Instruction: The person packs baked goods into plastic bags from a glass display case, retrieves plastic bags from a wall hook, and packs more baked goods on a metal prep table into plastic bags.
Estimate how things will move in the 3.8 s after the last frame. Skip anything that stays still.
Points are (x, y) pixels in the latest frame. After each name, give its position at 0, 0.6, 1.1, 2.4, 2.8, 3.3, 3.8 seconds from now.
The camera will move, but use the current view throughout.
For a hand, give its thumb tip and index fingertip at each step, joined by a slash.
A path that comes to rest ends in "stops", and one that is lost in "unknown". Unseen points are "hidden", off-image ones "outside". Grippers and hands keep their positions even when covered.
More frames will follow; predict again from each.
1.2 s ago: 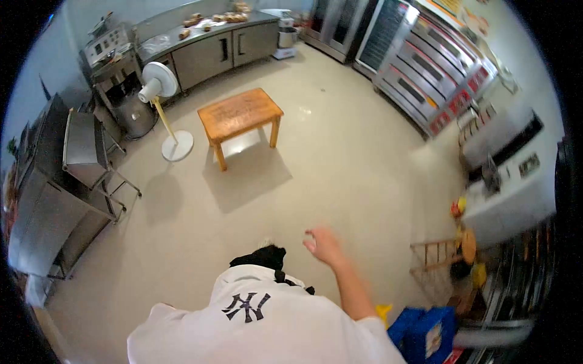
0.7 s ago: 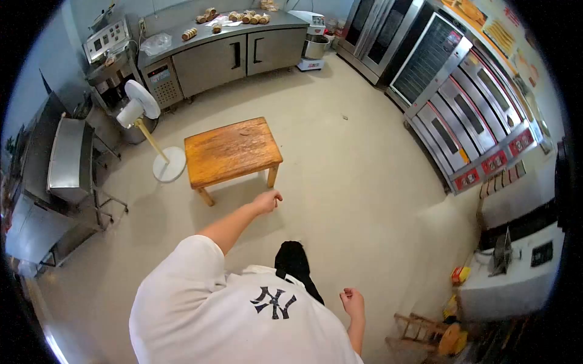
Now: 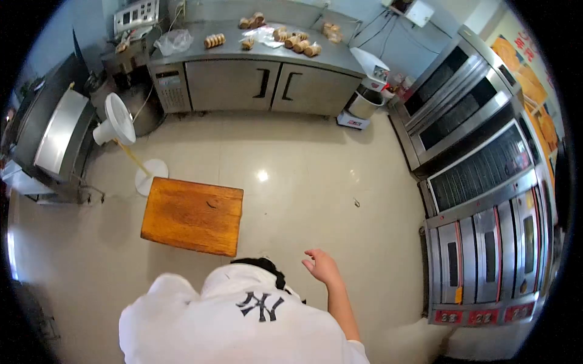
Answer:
stack of thin plastic bags: (263, 35) (263, 35) (263, 35) (263, 35) (261, 34) (262, 25) (266, 17)
small crumpled clear plastic scrap: hidden hidden hidden (240, 32) (235, 35) (230, 37) (221, 41)
left hand: (186, 277)/(185, 275) (277, 138)/(275, 142) (229, 106)/(230, 106) (236, 28)/(239, 30) (232, 31)/(234, 33) (228, 34)/(230, 36) (218, 37)/(220, 39)
right hand: (308, 260)/(311, 253) (354, 145)/(356, 144) (273, 54)/(272, 52) (259, 27)/(258, 22) (275, 38)/(272, 36) (276, 24)/(274, 21) (271, 6)/(272, 6)

